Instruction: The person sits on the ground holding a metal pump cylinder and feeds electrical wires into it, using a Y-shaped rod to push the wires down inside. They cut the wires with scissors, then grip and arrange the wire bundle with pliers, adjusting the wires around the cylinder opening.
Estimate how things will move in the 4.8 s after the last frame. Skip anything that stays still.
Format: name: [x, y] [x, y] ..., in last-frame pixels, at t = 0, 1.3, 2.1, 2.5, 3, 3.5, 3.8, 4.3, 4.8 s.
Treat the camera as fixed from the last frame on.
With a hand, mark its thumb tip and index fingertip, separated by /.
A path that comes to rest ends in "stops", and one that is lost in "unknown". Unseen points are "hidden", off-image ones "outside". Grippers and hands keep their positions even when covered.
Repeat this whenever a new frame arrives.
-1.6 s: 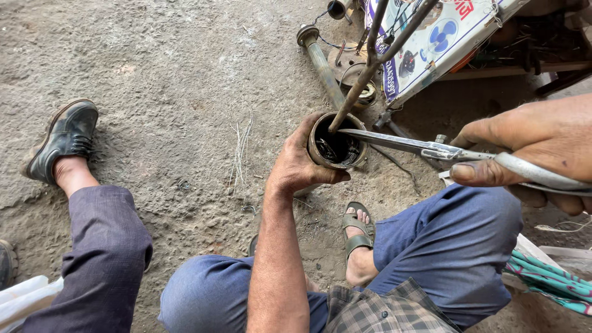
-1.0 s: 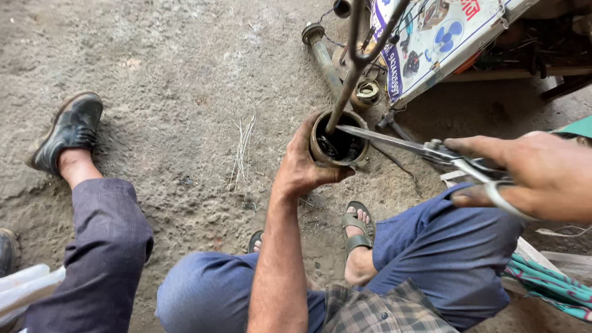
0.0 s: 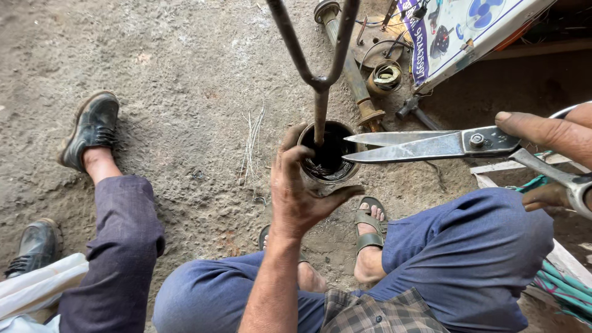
metal pump cylinder: [327, 154] [335, 154] [353, 178] [352, 178] [354, 173] [364, 181] stops
large steel scissors: [481, 142] [512, 133] [494, 210] [486, 225] [458, 233] [519, 240] [541, 238] [501, 237] [478, 246]
Y-shaped metal rod: [321, 87] [447, 94] [480, 151] [476, 144] [480, 141] [498, 166] [506, 173] [501, 173] [496, 175]
left hand: [364, 189]/[311, 148] [366, 178]/[309, 124] [373, 213]/[342, 141] [382, 206]/[335, 145] [385, 199]/[340, 137] [387, 209]/[347, 148] [388, 215]/[348, 150] stops
right hand: [521, 193]/[501, 124] [541, 120]/[504, 95] [563, 256]/[515, 201] [530, 285]/[502, 219] [494, 296]/[473, 233] [580, 312]/[525, 238] [588, 303]/[530, 232] [562, 294]/[526, 235] [507, 297]/[475, 233]

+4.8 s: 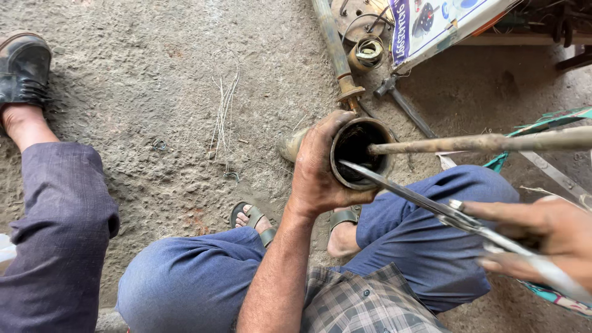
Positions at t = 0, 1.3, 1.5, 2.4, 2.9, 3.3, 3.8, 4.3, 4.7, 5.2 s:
metal pump cylinder: [358, 154] [349, 140] [333, 131] [379, 132] [381, 142] [380, 146] [380, 138] [385, 148] [385, 152] [386, 154]
large steel scissors: [455, 216] [512, 168] [497, 148] [514, 152] [515, 201] [494, 195] [479, 208] [458, 213] [486, 228] [485, 227]
Y-shaped metal rod: [495, 142] [463, 117] [422, 95] [538, 116] [521, 155] [508, 163] [502, 144] [508, 149] [515, 161] [521, 165]
left hand: [381, 185]/[347, 114] [361, 177]/[340, 100] [340, 178]/[335, 90] [379, 174]/[378, 93] [375, 182]/[382, 103] [373, 186]/[379, 106] [390, 174]/[374, 102] [394, 182]/[385, 110] [389, 189]/[385, 118] [394, 188]/[384, 117]
right hand: [479, 262]/[452, 205] [545, 158]/[520, 102] [534, 134]/[511, 81] [538, 209]/[506, 148] [544, 256]/[509, 192] [535, 267]/[500, 204] [520, 263]/[489, 196] [502, 271]/[475, 215] [520, 274]/[492, 208] [519, 282]/[491, 217]

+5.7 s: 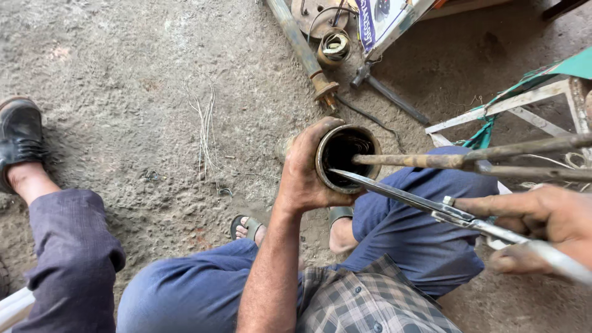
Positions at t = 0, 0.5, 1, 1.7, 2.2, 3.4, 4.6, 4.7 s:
metal pump cylinder: [346, 159] [338, 144] [343, 149] [339, 140] [342, 142] [319, 123] [309, 117] [320, 123]
large steel scissors: [450, 214] [452, 205] [459, 188] [454, 200] [452, 186] [393, 80] [393, 146] [383, 119]
Y-shaped metal rod: [462, 161] [450, 137] [464, 147] [443, 129] [453, 132] [359, 70] [295, 61] [334, 69]
left hand: [361, 186]/[338, 120] [350, 178]/[328, 109] [355, 180]/[332, 112] [357, 176]/[328, 106] [357, 179]/[334, 109] [334, 166]/[312, 83] [309, 97]/[309, 91] [327, 107]/[323, 101]
right hand: [492, 263]/[459, 211] [492, 261]/[460, 200] [503, 249]/[465, 185] [490, 235]/[463, 192] [507, 252]/[467, 177] [403, 145]/[398, 65] [448, 184]/[401, 139] [437, 156]/[390, 119]

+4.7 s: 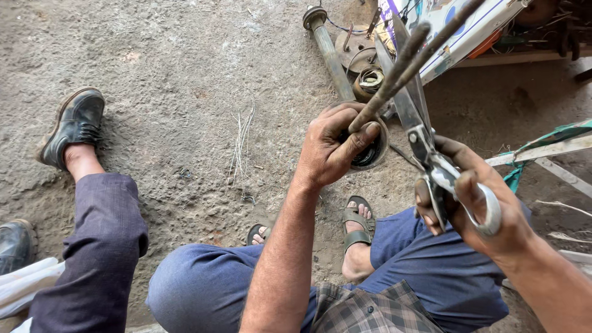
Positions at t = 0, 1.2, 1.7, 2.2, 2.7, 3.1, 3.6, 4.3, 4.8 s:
metal pump cylinder: [363, 141] [342, 134] [327, 143] [327, 145] [328, 144] [334, 143] [341, 136] [346, 140] [348, 146]
large steel scissors: [422, 145] [436, 178] [449, 182] [448, 179] [446, 185] [455, 195] [481, 205] [474, 194] [487, 195]
Y-shaped metal rod: [383, 95] [350, 74] [387, 71] [410, 72] [442, 91] [442, 91] [454, 84] [456, 80] [473, 114]
left hand: [373, 126]/[368, 122] [345, 106]/[339, 107] [354, 110]/[349, 109] [349, 128]/[351, 116] [351, 139]/[354, 119] [345, 137]/[349, 117] [350, 140]/[338, 91] [356, 145]/[349, 101] [361, 152]/[354, 106]
right hand: [474, 182]/[426, 148] [470, 201]/[446, 188] [454, 176]/[449, 178] [439, 165]/[445, 167] [451, 213]/[448, 161] [449, 243]/[474, 178] [529, 234]/[513, 209] [529, 205]/[509, 213] [529, 210]/[513, 203]

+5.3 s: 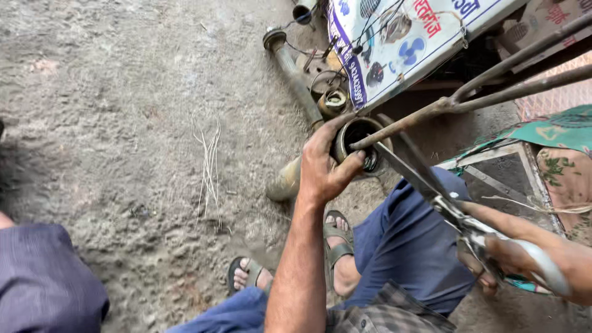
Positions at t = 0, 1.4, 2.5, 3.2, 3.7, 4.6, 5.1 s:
metal pump cylinder: [350, 152] [362, 166] [353, 157] [364, 152] [348, 153] [340, 154] [359, 152]
large steel scissors: [444, 205] [479, 209] [485, 210] [475, 137] [356, 98] [367, 103] [361, 176]
Y-shaped metal rod: [446, 105] [503, 150] [465, 114] [427, 75] [334, 121] [313, 128] [347, 125]
left hand: [359, 156]/[349, 115] [386, 197]/[373, 127] [378, 186]/[360, 117] [374, 183]/[358, 134] [363, 192]/[352, 137] [330, 179]/[332, 168] [341, 171]/[322, 138]
right hand: [487, 241]/[461, 215] [540, 214]/[502, 213] [550, 251]/[490, 209] [472, 189]/[487, 132] [372, 126]/[353, 102] [384, 122]/[362, 107] [369, 194]/[367, 173]

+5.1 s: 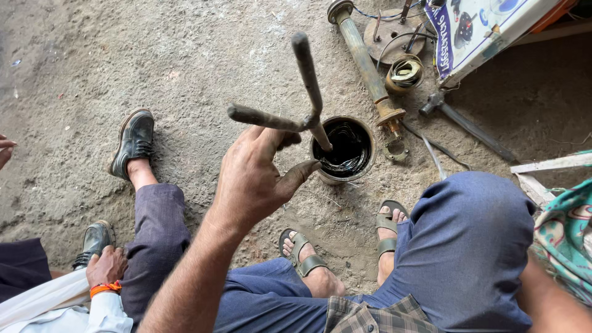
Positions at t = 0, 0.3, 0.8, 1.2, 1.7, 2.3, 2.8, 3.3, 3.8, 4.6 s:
metal pump cylinder: [342, 150] [342, 150] [353, 148] [320, 154] [329, 152] [329, 154] [329, 150] [331, 153] [332, 154] [318, 154]
large steel scissors: [437, 162] [446, 173] [561, 101] [528, 101] [502, 85] [518, 108] [498, 128] [458, 110] [464, 171] [560, 115]
Y-shaped metal rod: [312, 124] [312, 124] [360, 110] [331, 119] [405, 96] [405, 116] [382, 109] [384, 109] [372, 98] [327, 81]
left hand: [320, 169]/[300, 136] [346, 199]/[339, 116] [358, 184]/[344, 109] [351, 166]/[282, 128] [373, 165]/[295, 127] [373, 168]/[300, 128] [366, 166]/[297, 126] [371, 172]/[299, 128] [365, 169]/[300, 130] [343, 177]/[290, 116]
right hand: [443, 185]/[448, 159] [471, 197]/[481, 174] [554, 157]/[564, 133] [560, 126]/[564, 100] [576, 84]/[570, 55] outside outside/[527, 145] [508, 94]/[527, 74] [552, 236]/[495, 191] [576, 171]/[571, 141]

